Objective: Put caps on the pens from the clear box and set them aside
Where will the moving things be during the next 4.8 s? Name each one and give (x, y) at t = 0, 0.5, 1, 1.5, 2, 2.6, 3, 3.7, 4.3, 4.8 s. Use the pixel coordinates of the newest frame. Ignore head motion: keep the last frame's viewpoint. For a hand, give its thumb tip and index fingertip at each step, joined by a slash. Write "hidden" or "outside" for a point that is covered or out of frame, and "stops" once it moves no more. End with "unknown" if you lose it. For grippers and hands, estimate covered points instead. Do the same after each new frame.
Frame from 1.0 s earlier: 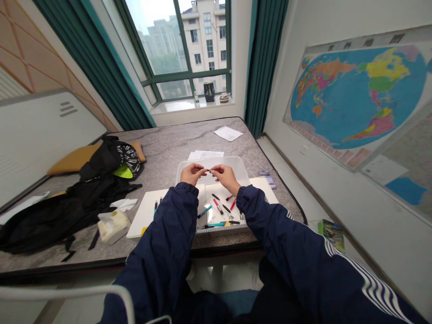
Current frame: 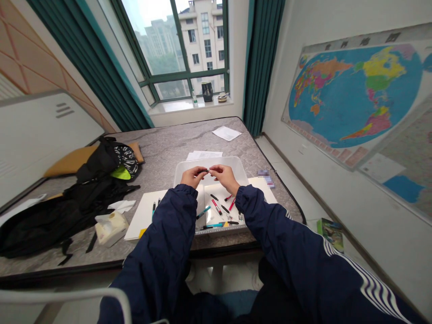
left hand: (208, 174)/(206, 170) (209, 174)/(207, 173) (207, 172)/(209, 179) (203, 171)/(203, 181) (205, 172)/(206, 174) (207, 172)/(206, 169) (206, 170)/(205, 172) (206, 170)/(207, 173) stops
right hand: (210, 172)/(210, 170) (211, 172)/(211, 174) (211, 169)/(213, 179) (208, 175)/(206, 174) (209, 172)/(209, 177) (209, 172)/(209, 172) (208, 174)/(207, 171) (209, 170)/(210, 174) (210, 171)/(210, 175) (210, 167)/(214, 177)

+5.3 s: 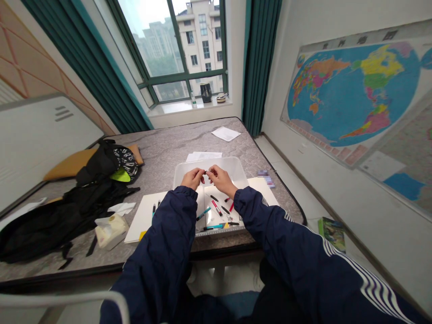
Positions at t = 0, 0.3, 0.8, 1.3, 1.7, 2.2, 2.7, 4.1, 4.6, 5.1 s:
black pen: (205, 173) (206, 173) (208, 173) (205, 173) (208, 172) (205, 171) (206, 171) (207, 209) hidden hidden
left hand: (204, 170)/(205, 176) (203, 169)/(204, 178) (205, 172)/(203, 179) (199, 169)/(199, 181) (203, 171)/(201, 179) (199, 169)/(199, 178) (201, 170)/(201, 179) (194, 170)/(196, 171) (203, 188)/(204, 188) (205, 188)/(207, 189)
right hand: (207, 173)/(208, 175) (210, 168)/(212, 179) (211, 166)/(217, 176) (209, 170)/(212, 178) (211, 166)/(214, 177) (209, 169)/(213, 178) (211, 168)/(212, 176) (206, 207)/(212, 207) (204, 228)/(208, 224) (207, 229)/(201, 231)

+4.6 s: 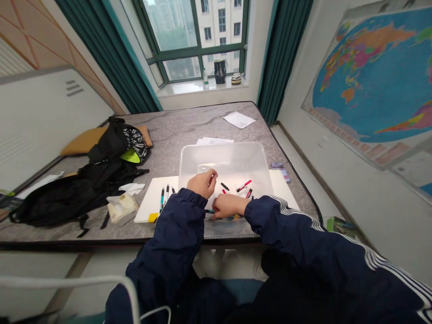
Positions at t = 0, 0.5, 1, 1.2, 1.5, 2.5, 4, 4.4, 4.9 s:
black pen: hidden hidden hidden (217, 208) (217, 208) (215, 206) (214, 170) (213, 163) (213, 169)
left hand: (216, 177)/(216, 177) (218, 177)/(220, 178) (216, 171)/(218, 173) (216, 172)/(218, 173) (217, 172)/(218, 173) (216, 170)/(217, 172) (214, 174)/(217, 171) (210, 165)/(212, 162) (214, 171)/(214, 171)
right hand: (214, 218)/(217, 214) (217, 219)/(210, 220) (218, 218)/(216, 212) (214, 203)/(218, 197) (221, 213)/(221, 205) (221, 210)/(216, 202) (218, 172)/(217, 170) (217, 164)/(218, 166) (215, 167)/(216, 170)

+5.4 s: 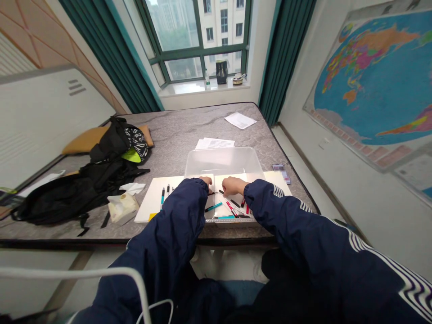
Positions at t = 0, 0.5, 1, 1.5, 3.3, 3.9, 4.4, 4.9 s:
black pen: (211, 193) (220, 207) stops
short black pen barrel: (221, 192) (217, 180) (216, 169) (204, 157) (207, 163) (206, 161) (211, 159) (215, 160)
left hand: (213, 193)/(212, 186) (215, 184)/(217, 182) (213, 171)/(220, 166) (203, 156)/(207, 151) (211, 165)/(208, 159) (206, 156)/(204, 157) (209, 158)/(208, 156) (213, 161)/(212, 158)
right hand: (225, 197)/(226, 191) (225, 200)/(228, 198) (231, 219)/(228, 218) (219, 211)/(219, 208) (207, 219)/(206, 220) (216, 163)/(214, 161) (217, 161)/(217, 158) (220, 156)/(220, 162)

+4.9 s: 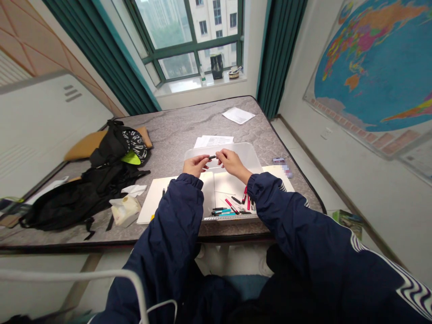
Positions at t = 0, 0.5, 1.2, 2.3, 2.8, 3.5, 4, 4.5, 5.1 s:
short black pen barrel: (211, 157) (212, 158) (213, 158) (213, 160) (215, 170) hidden hidden hidden hidden
left hand: (209, 159)/(209, 156) (210, 159)/(209, 156) (210, 160)/(210, 157) (210, 160)/(211, 160) (213, 167)/(211, 160) (212, 177)/(217, 177) (212, 180)/(217, 182) stops

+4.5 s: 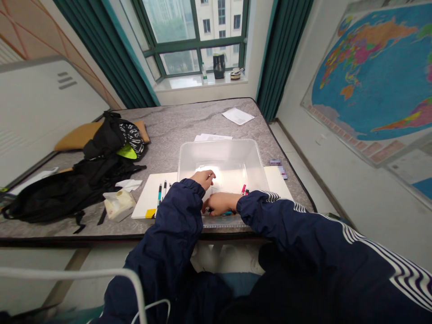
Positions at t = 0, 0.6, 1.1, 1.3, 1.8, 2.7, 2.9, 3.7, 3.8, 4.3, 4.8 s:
short black pen barrel: (233, 199) (233, 199) (233, 199) (233, 199) (233, 199) (233, 187) (222, 174) (212, 157) stops
left hand: (213, 176)/(216, 179) (215, 177)/(216, 179) (213, 175)/(215, 177) (216, 185)/(216, 185) (229, 199)/(231, 196) (227, 190)/(228, 187) (218, 178)/(219, 176) (209, 160)/(210, 157) (208, 158)/(210, 157) (209, 157)/(211, 156) (210, 161)/(211, 158)
right hand: (213, 214)/(203, 213) (211, 212)/(207, 212) (216, 200)/(213, 200) (227, 192)/(224, 192) (226, 178)/(226, 177) (223, 170)/(224, 170) (222, 159)/(223, 160) (222, 150)/(222, 149) (221, 150)/(221, 150) (219, 155)/(219, 154) (220, 156)/(219, 154)

